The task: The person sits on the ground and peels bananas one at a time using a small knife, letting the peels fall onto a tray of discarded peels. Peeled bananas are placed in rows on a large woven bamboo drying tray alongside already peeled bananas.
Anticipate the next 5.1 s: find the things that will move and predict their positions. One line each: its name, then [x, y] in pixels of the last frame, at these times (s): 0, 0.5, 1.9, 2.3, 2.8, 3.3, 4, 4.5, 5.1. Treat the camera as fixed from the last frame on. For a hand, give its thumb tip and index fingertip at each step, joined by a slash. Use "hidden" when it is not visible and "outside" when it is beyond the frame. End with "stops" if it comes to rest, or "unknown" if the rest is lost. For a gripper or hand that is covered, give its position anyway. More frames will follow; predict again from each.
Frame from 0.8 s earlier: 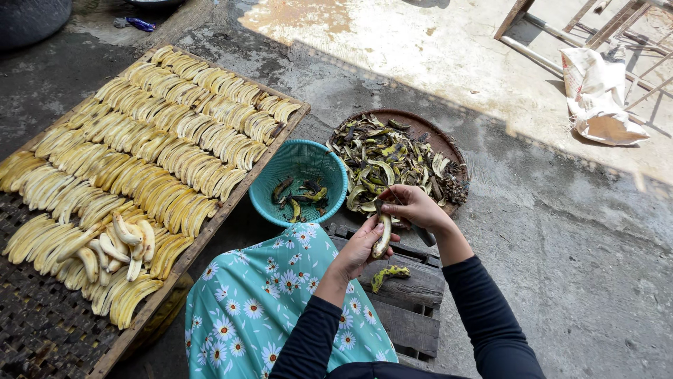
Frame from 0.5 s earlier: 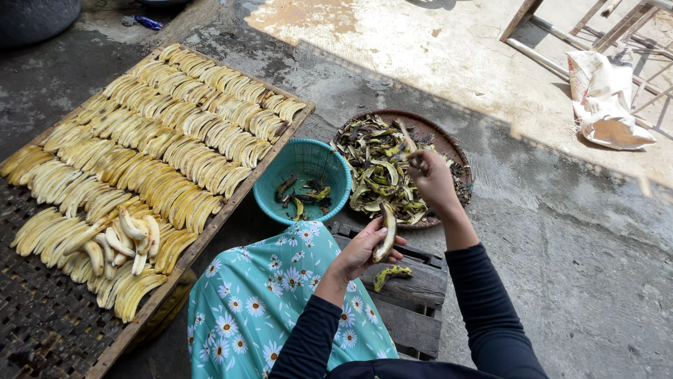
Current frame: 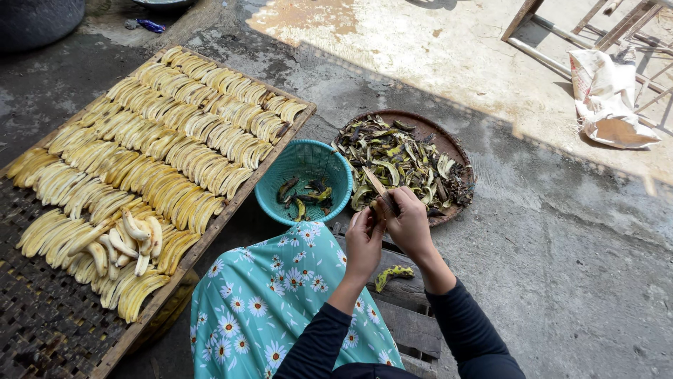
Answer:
small knife with dark handle: [380, 189] [456, 197] [399, 206] [332, 253] [332, 255] [330, 250] [320, 211] [313, 186] [424, 256]
long banana: [377, 213] [335, 201] [333, 216] [317, 221] [312, 224] [317, 229] [330, 237] [252, 220] [73, 251]
left hand: [382, 221]/[377, 209] [322, 202]/[324, 187] [314, 197]/[322, 188] [295, 196]/[305, 185] [290, 199]/[302, 193] [296, 200]/[307, 196] [312, 205]/[326, 202] [263, 193]/[263, 189] [112, 240]/[64, 242]
right hand: [379, 201]/[386, 201] [446, 187]/[440, 192] [398, 199]/[387, 180] [346, 270]/[337, 235] [346, 271]/[334, 239] [344, 264]/[335, 231] [340, 239]/[329, 210] [318, 200]/[316, 162] [422, 264]/[436, 256]

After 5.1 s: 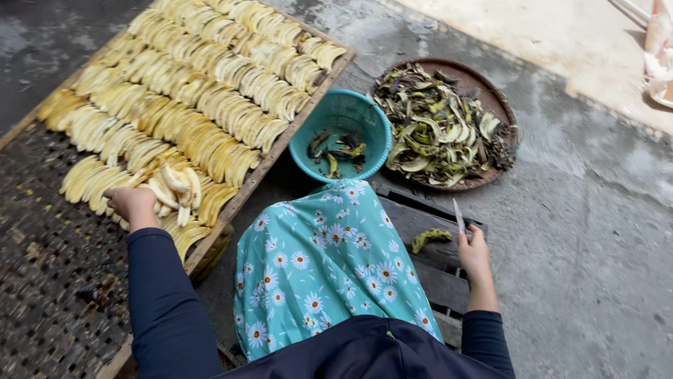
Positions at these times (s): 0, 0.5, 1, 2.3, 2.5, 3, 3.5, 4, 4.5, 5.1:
small knife with dark handle: [460, 219] [448, 217] [461, 220] [451, 233] [481, 211] [489, 105] [425, 154] [488, 181] [424, 169] [431, 156]
long banana: [118, 200] [138, 215] stops
small spotted green-yellow banana: [429, 238] [429, 238] [425, 201] [421, 189] [431, 194] [433, 183] [423, 183] [406, 173] [413, 181] [423, 190]
left hand: [150, 189]/[105, 189] [374, 155]/[374, 140] [436, 205]/[421, 195] [426, 174]/[425, 166] [433, 181]/[444, 180] [444, 185]/[447, 177] [435, 182]/[429, 177] [397, 162]/[403, 155] [397, 160]/[423, 169] [434, 182]/[425, 165]
right hand: [458, 228]/[472, 220] [441, 237]/[452, 223] [449, 204]/[450, 197] [433, 192]/[430, 195] [453, 170]/[450, 176] [485, 102]/[494, 105] [428, 169]/[431, 166] [482, 154]/[481, 159] [419, 189]/[422, 180] [449, 171]/[447, 164]

